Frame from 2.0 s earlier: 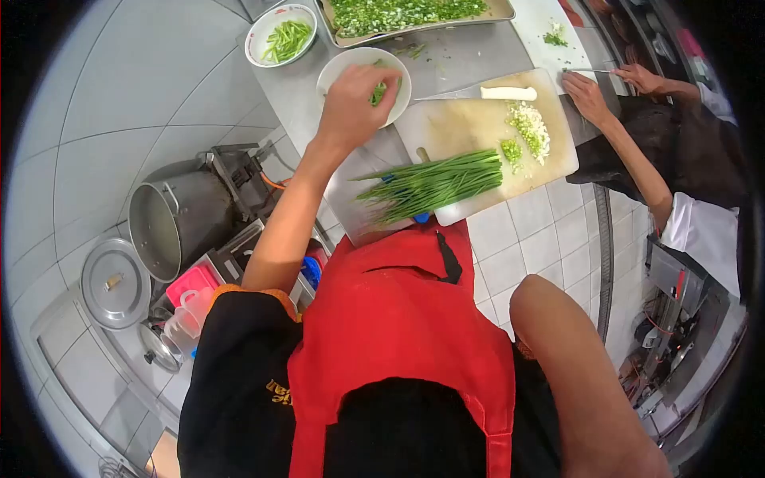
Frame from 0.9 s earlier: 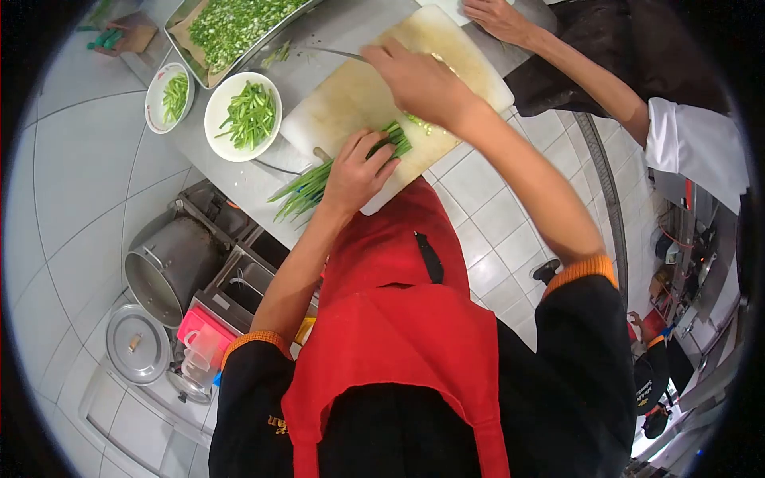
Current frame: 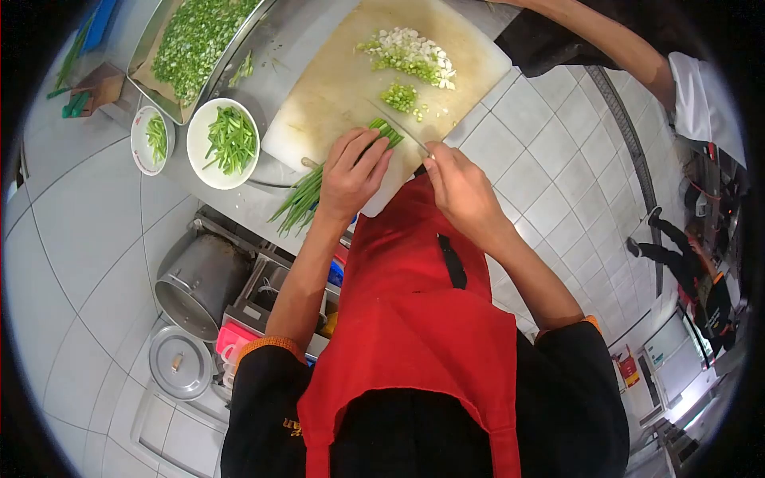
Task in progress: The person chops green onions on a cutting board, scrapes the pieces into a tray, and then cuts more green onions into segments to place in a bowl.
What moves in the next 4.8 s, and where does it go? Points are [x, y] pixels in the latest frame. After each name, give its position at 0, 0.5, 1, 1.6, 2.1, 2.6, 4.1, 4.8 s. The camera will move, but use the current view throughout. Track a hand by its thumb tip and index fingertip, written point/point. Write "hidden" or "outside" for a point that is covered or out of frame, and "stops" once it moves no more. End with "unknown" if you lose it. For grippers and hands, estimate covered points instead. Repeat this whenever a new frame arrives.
bunch of green onions: [337, 171] [332, 169] [332, 166] [331, 165] [331, 166] [336, 172] [333, 179] [327, 183]
white-handled knife: [423, 148] [421, 148] [422, 145] [412, 133] [459, 179] [425, 157] [444, 182] [452, 192]
left hand: [384, 153]/[385, 141] [375, 137]/[377, 128] [376, 137]/[378, 134] [376, 138]/[378, 132] [377, 138]/[377, 137] [381, 148]/[385, 144] [381, 149]/[380, 150] [381, 147]/[379, 150]
right hand: [430, 166]/[431, 152] [426, 169]/[434, 161] [427, 158]/[438, 153] [423, 155]/[427, 150] [462, 195]/[469, 191] [432, 174]/[437, 168] [446, 198]/[454, 194] [453, 203]/[459, 199]

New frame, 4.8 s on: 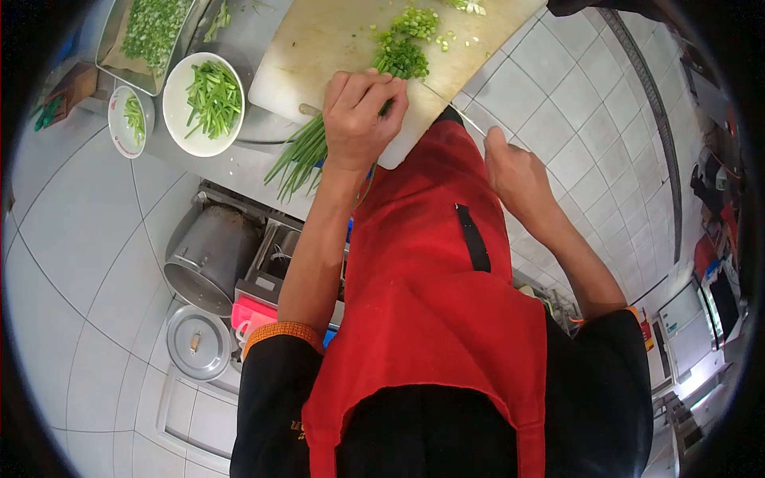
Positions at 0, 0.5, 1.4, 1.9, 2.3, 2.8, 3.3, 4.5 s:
white-handled knife: [488, 137] [456, 109] [489, 143] [458, 119] [436, 98] [489, 139] [451, 116] [431, 107]
left hand: [398, 84]/[396, 87] [397, 84]/[397, 87] [397, 93]/[396, 92] [391, 93]/[394, 88] [395, 95]/[395, 92] [392, 93]/[393, 96] stops
right hand: [488, 151]/[494, 147] [463, 129]/[472, 124] [488, 159]/[498, 155] [464, 137]/[472, 135] [450, 120]/[452, 111] [493, 157]/[500, 152] [456, 130]/[468, 127] [444, 129]/[450, 124]

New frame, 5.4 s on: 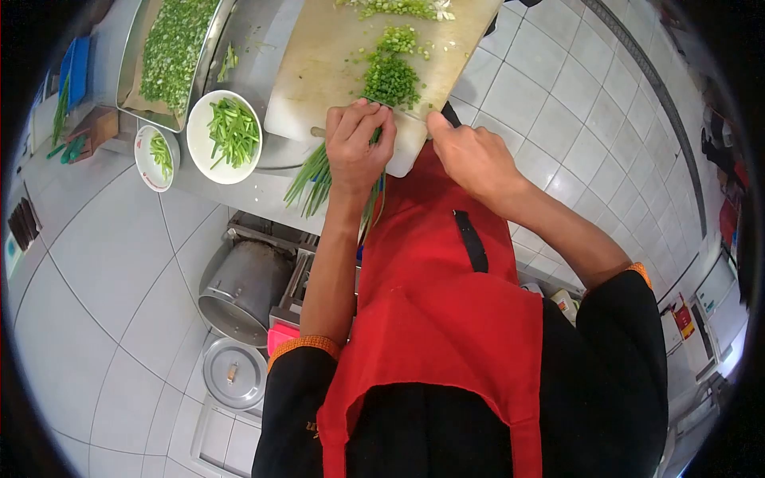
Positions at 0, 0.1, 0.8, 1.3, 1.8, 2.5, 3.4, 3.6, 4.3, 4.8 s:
bunch of green onions: [342, 159] [342, 158] [342, 162] [340, 164] [337, 166] [338, 168] [340, 164] [340, 169] [346, 171] [330, 177]
white-handled knife: [428, 122] [417, 115] [445, 138] [439, 138] [436, 141] [458, 155] [456, 161] [470, 171] [470, 159] [491, 41]
left hand: [385, 114]/[387, 112] [382, 114]/[384, 112] [382, 118]/[385, 114] [381, 115]/[385, 111] [377, 120]/[380, 119] [378, 122]/[381, 120] [377, 124]/[380, 126] [384, 130]/[383, 123] [382, 138]/[350, 123] [354, 147]/[339, 134]
right hand: [442, 138]/[448, 133] [432, 134]/[437, 128] [454, 156]/[462, 151] [449, 153]/[454, 149] [447, 156]/[452, 152] [465, 168]/[472, 166] [464, 176]/[468, 171] [473, 183]/[480, 178] [465, 172]/[479, 175] [489, 57]/[504, 57]

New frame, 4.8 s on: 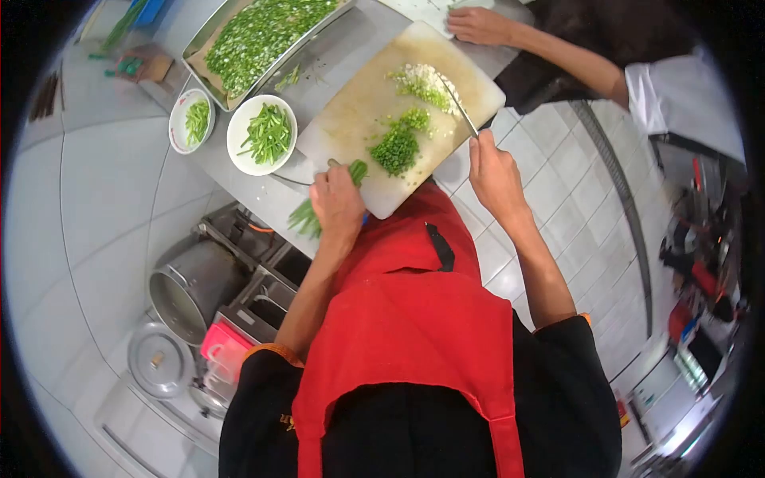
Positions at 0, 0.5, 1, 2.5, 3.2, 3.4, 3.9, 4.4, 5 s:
bunch of green onions: [329, 198] [343, 228] [358, 214] [206, 157] [327, 203] [319, 212] [382, 145] stops
white-handled knife: [476, 134] [499, 86] [495, 74] outside [486, 77] [481, 81] [462, 111] [443, 109] [453, 137]
stained white cutting board: [400, 117] [397, 118] [396, 120] [291, 50] [395, 121] stops
left hand: [354, 182]/[347, 169] [328, 198]/[325, 196] [331, 190]/[326, 188] [194, 118]/[189, 112] [328, 188]/[320, 180] [330, 189]/[322, 173] [412, 123]/[394, 102] [419, 125]/[402, 106] [419, 124]/[412, 115]
right hand: [470, 145]/[480, 147] [491, 91]/[498, 83] [482, 98]/[492, 79] outside [491, 90]/[489, 79] [489, 98]/[488, 83] [459, 115]/[467, 114] [444, 115]/[451, 114] [452, 141]/[461, 142]

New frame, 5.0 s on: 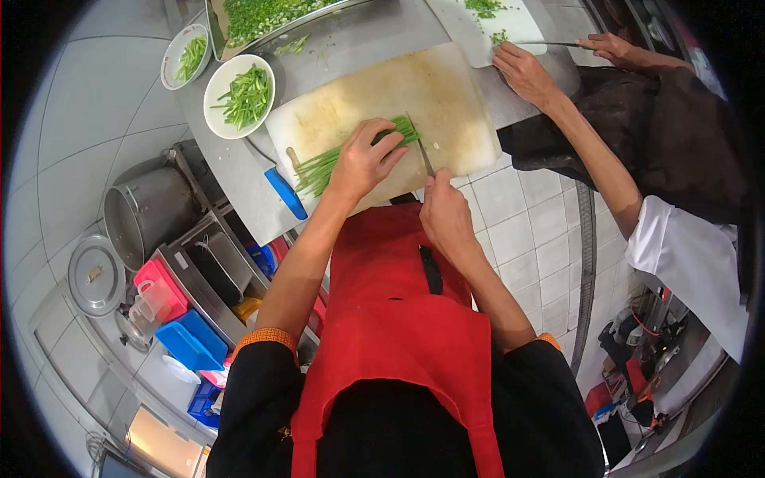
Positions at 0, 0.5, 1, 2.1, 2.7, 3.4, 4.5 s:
bunch of green onions: [355, 154] [355, 152] [355, 154] [387, 134] [387, 135] [383, 136] [379, 138]
white-handled knife: [432, 176] [436, 168] [433, 157] [468, 154] [460, 142] [464, 153] [472, 193]
left hand: [402, 149]/[398, 139] [402, 144]/[400, 138] [404, 147]/[403, 140] [436, 130]/[440, 126] stops
right hand: [428, 181]/[438, 184] [434, 173]/[442, 175] [435, 174]/[440, 170] [466, 158]/[473, 162] [466, 161]/[468, 156] [467, 168]/[471, 163] [471, 205]/[477, 202]

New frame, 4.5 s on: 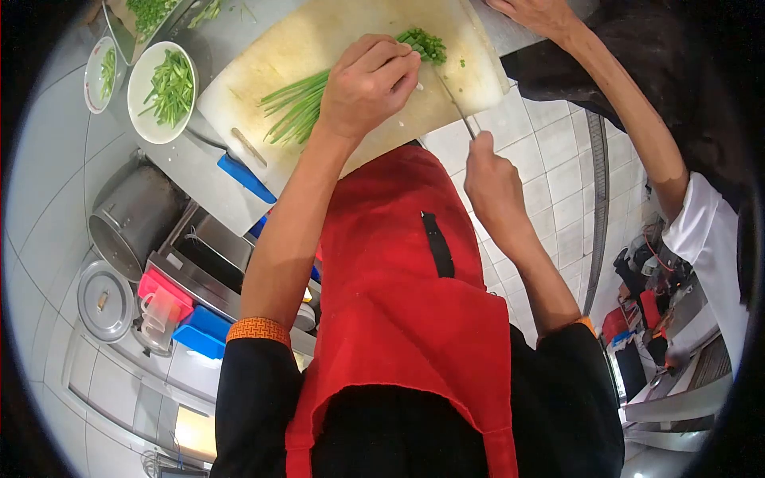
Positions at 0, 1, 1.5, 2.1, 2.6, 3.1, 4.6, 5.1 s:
bunch of green onions: [337, 91] [336, 94] [337, 94] [338, 119] [337, 118] [338, 118] [330, 124] [328, 124]
white-handled knife: [473, 139] [476, 136] [450, 98] [472, 159] [455, 146] [445, 135] [441, 136] [462, 169]
left hand: [411, 60]/[415, 58] [410, 64]/[412, 63] [409, 64]/[413, 62] [405, 102]/[410, 92] [400, 99]/[405, 96] [404, 99]/[405, 98] [399, 98]/[402, 98] [396, 99]/[397, 102]
right hand: [474, 154]/[482, 150] [474, 151]/[481, 147] [457, 121]/[462, 114] [466, 171]/[469, 152] [447, 157]/[465, 163] [438, 142]/[458, 148] [433, 145]/[453, 149] [453, 177]/[471, 182]

